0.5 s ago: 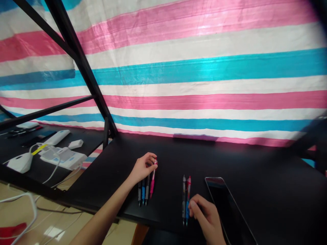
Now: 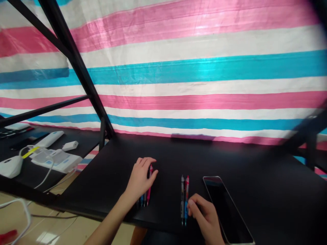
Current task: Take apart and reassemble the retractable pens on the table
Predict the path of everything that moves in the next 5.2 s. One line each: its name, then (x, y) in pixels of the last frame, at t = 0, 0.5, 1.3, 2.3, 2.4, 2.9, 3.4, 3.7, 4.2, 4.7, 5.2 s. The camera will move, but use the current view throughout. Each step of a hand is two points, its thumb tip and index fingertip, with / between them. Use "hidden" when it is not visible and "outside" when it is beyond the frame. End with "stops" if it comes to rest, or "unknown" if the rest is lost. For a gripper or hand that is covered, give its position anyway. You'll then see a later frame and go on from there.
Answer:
pink retractable pen: (150, 185) (155, 175) stops
gray and black retractable pen: (182, 198) (182, 198) (168, 187) (172, 195) (172, 195) (171, 194) (171, 194) (170, 193) (171, 194) (172, 194) (177, 194)
left hand: (156, 172)/(159, 165) (177, 202)/(183, 203) (167, 194)/(180, 195) (173, 195)/(168, 191) (174, 195)/(168, 190) (170, 192)/(165, 188) (170, 193)/(165, 189) (169, 192)/(165, 189) (169, 192)/(164, 188) (169, 192)/(165, 188) (161, 190)/(154, 185)
right hand: (189, 199)/(190, 215) (192, 195)/(192, 211) (182, 199)/(180, 204) (189, 200)/(184, 202) (190, 202)/(185, 200) (190, 202)/(185, 202) (191, 196)/(189, 206) (188, 196)/(186, 204) (187, 195)/(185, 201) (186, 198)/(185, 201) (202, 201)/(203, 202)

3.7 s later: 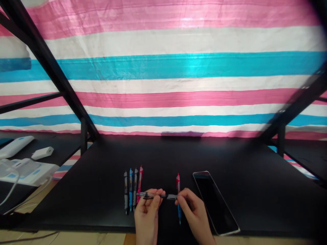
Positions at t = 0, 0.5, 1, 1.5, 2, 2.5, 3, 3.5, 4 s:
gray and black retractable pen: (160, 196) (161, 196) (162, 197) (167, 195) stops
left hand: (158, 195)/(155, 191) (158, 195)/(154, 191) (158, 195)/(155, 191) (150, 194)/(144, 189) (144, 191)/(138, 184) (146, 192)/(144, 188) (153, 193)/(148, 189) (154, 193)/(150, 190) (162, 193)/(158, 190)
right hand: (179, 196)/(177, 204) (178, 195)/(175, 201) (176, 198)/(176, 201) (192, 200)/(193, 200) (194, 200)/(194, 202) (193, 201)/(194, 203) (190, 202)/(191, 203) (186, 203)/(185, 202) (183, 202)/(182, 203)

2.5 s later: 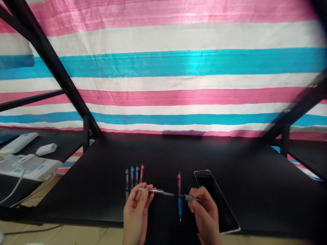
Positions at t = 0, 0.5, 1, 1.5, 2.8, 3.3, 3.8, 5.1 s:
left hand: (147, 189)/(144, 185) (154, 190)/(149, 186) (155, 191)/(150, 187) (163, 191)/(158, 188) (161, 192)/(157, 187) (158, 190)/(155, 188) (156, 190)/(154, 187) (155, 189)/(153, 187)
right hand: (194, 199)/(195, 201) (190, 200)/(191, 201) (187, 201)/(186, 200) (183, 200)/(182, 201) (181, 202)/(179, 205) (180, 198)/(180, 190) (182, 197)/(179, 199) (177, 199)/(173, 204)

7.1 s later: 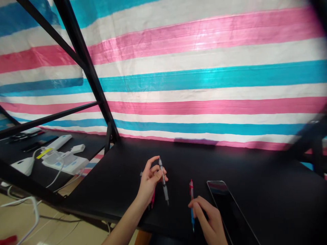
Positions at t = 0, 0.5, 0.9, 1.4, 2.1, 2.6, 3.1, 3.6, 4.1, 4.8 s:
gray and black retractable pen: (164, 181) (165, 179) (160, 174) (157, 185) (166, 179) stops
pink pen with blue grip: (192, 202) (192, 202) (192, 202) (192, 202) (192, 202) (176, 188) (178, 193) (177, 195) stops
left hand: (164, 170)/(159, 160) (165, 167)/(161, 158) (164, 165)/(161, 155) (163, 176)/(164, 167) (184, 202)/(196, 203) (172, 189)/(185, 192) (172, 188)/(169, 182) (169, 191)/(164, 188) stops
right hand: (195, 202)/(191, 214) (195, 201)/(192, 213) (195, 201)/(194, 216) (195, 202)/(194, 215) (203, 198)/(198, 209) (196, 196)/(192, 209) (198, 196)/(197, 211) (195, 200)/(192, 203) (198, 196)/(196, 208) (200, 195)/(197, 210)

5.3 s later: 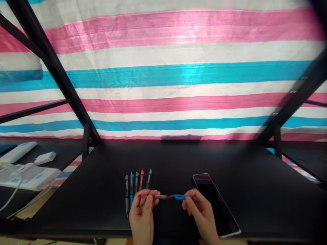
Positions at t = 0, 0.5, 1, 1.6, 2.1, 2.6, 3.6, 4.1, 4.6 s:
right hand: (185, 195)/(183, 202) (198, 195)/(195, 200) (199, 195)/(196, 200) (184, 202)/(182, 199) (183, 203)/(181, 203) (181, 199)/(179, 197) (179, 198)/(178, 194) (180, 199)/(178, 197) (180, 200)/(178, 199)

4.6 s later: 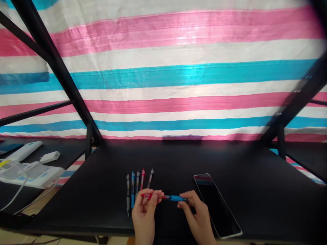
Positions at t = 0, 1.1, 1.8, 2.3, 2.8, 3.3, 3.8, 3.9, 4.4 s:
pink pen with blue grip: (166, 197) (158, 183) (157, 182) (156, 181) (157, 181) (156, 180) (152, 184) stops
left hand: (154, 192)/(151, 192) (152, 168)/(148, 162) (158, 166)/(154, 162) (160, 164)/(157, 161) (161, 162)/(157, 159) (163, 167)/(160, 161) (161, 171)/(160, 168) (160, 172)/(159, 167) (133, 226)/(145, 186)
right hand: (180, 200)/(179, 199) (182, 198)/(178, 213) stops

